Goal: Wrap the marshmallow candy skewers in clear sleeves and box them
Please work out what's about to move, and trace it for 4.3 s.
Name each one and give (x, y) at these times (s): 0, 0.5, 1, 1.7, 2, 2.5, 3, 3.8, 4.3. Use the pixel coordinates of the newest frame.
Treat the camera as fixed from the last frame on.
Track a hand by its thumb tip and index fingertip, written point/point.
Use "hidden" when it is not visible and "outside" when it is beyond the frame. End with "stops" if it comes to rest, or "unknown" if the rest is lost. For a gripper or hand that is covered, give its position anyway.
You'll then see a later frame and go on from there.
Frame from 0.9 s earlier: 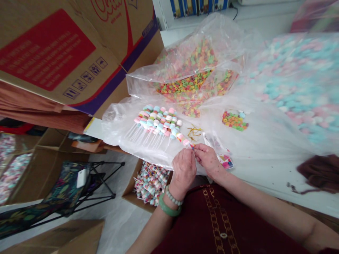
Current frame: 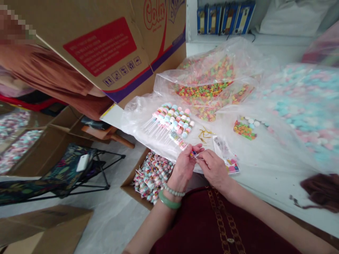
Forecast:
marshmallow skewer in printed clear sleeve: (181, 143) (180, 153) (201, 150) (178, 142) (179, 141) (181, 141) (184, 140) stops
left hand: (193, 145)/(198, 149) (192, 159)/(195, 163) (201, 160)/(200, 167) (177, 153)/(179, 159) (178, 152)/(179, 158) (180, 152)/(181, 158) (184, 150)/(184, 157) (183, 149)/(183, 154) (184, 147)/(185, 152)
right hand: (199, 159)/(197, 158) (194, 165)/(197, 169) (196, 149)/(200, 146) (197, 135)/(196, 138) (200, 128)/(199, 131) (205, 140)/(202, 142) unknown

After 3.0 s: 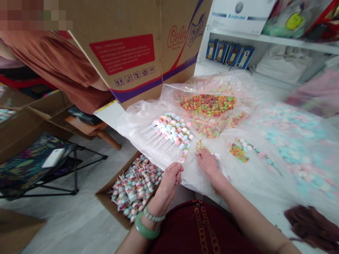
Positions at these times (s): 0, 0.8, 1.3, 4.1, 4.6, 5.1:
marshmallow skewer in printed clear sleeve: (184, 154) (182, 151) (183, 152) hidden (161, 213) (137, 188)
gold twist tie: hidden (201, 149) (203, 148) hidden (168, 213) hidden

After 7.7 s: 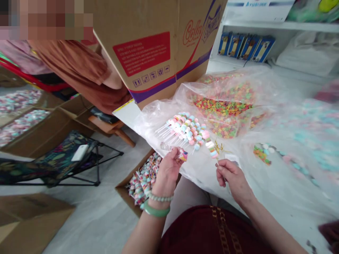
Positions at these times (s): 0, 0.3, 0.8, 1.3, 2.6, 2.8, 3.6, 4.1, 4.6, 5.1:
pastel marshmallow skewer: (211, 147) (203, 160) (206, 159) (202, 160) (200, 161) (201, 161) stops
printed clear sleeve: (174, 150) (176, 149) (184, 146) (184, 148) (188, 150) (187, 150) (190, 148) (190, 146) (195, 148) (194, 148)
left hand: (176, 149)/(177, 150) (178, 146)/(178, 147) (183, 145)/(185, 145) (188, 145)/(188, 145) (195, 149)/(196, 152) (195, 150)/(195, 151) (197, 150)/(199, 152) (195, 147)/(197, 145) (199, 146)/(203, 149) (196, 144)/(202, 149)
right hand: (218, 167)/(218, 171) (219, 179)/(217, 183) (224, 176)/(219, 177) (221, 176)/(219, 178) (211, 177)/(212, 178) (217, 173)/(216, 174) (213, 178)/(214, 180) (216, 173)/(215, 176) (216, 182)/(214, 181) (214, 178)/(212, 179)

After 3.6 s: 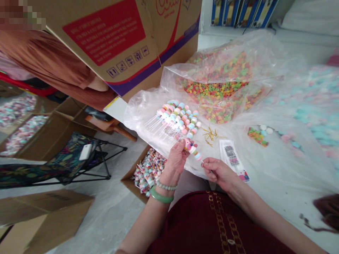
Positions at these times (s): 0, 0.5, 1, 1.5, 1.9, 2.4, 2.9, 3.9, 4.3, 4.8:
pastel marshmallow skewer: (192, 150) (192, 149) (193, 151) (193, 150) (196, 148) (195, 148) (199, 147) (198, 141) (195, 142) (200, 141)
printed clear sleeve: (178, 138) (178, 136) (183, 138) (181, 137) (184, 136) (182, 135) (187, 135) (196, 138) (194, 140) (200, 141)
left hand: (185, 139)/(188, 140) (183, 136)/(187, 134) (186, 135)/(192, 138) (184, 133)/(190, 138) (187, 133)/(193, 136) (183, 135)/(191, 136) (190, 133)/(198, 138) (207, 143)/(205, 139) (195, 136)/(196, 135) (213, 150)/(212, 149)
right hand: (203, 166)/(205, 167) (205, 161)/(205, 164) (206, 169)/(204, 168) (203, 165)/(202, 167) (209, 165)/(207, 165) (207, 161)/(204, 162) (210, 160)/(208, 161) (208, 157)/(207, 159) (210, 159)/(208, 162) (215, 157)/(210, 162)

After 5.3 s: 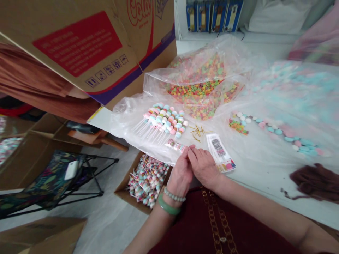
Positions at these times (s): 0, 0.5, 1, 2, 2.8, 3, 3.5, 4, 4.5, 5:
pastel marshmallow skewer: (176, 146) (179, 142) (190, 137) (191, 138) (190, 133) (186, 141) (193, 145) (177, 140) (195, 137) (194, 136)
printed clear sleeve: (176, 146) (179, 142) (190, 137) (191, 138) (190, 133) (186, 141) (193, 145) (177, 140) (195, 137) (194, 136)
gold twist tie: hidden hidden hidden (188, 147) (193, 146) (195, 154) (194, 155) (193, 156) (199, 154) (191, 147)
left hand: (189, 147)/(191, 148) (185, 151)/(187, 156) (186, 149)/(186, 155) (191, 147)/(190, 152) (191, 145)/(189, 151) (187, 147)/(186, 152) (196, 158)/(193, 162) (186, 146)/(181, 151) (199, 149)/(197, 152) (192, 147)/(190, 152)
right hand: (192, 158)/(188, 155) (187, 152)/(188, 150) (190, 137)/(191, 143) (192, 147)/(186, 148) (195, 151)/(195, 150) (197, 156)/(194, 155) (198, 161)/(196, 161) (197, 161)/(194, 158) (203, 157)/(202, 154) (198, 152)/(190, 150)

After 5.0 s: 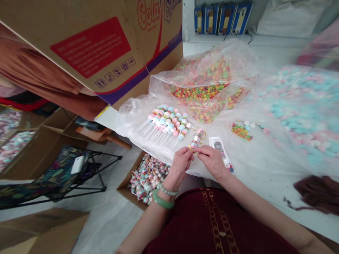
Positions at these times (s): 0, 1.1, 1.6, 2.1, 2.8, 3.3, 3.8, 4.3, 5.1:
pastel marshmallow skewer: (197, 140) (199, 143) (198, 135) (196, 125) (179, 179) hidden hidden hidden hidden
printed clear sleeve: (197, 140) (199, 143) (198, 135) (196, 125) (179, 179) hidden hidden hidden hidden
printed clear sleeve: (220, 152) (220, 152) (220, 152) (220, 152) (220, 152) (222, 155) (222, 152) (192, 164) (164, 161)
pastel marshmallow skewer: (183, 133) (183, 133) (183, 133) (183, 133) (183, 133) (183, 133) (183, 133) (183, 133) (180, 126)
right hand: (200, 155)/(192, 153) (198, 154)/(199, 151) unknown

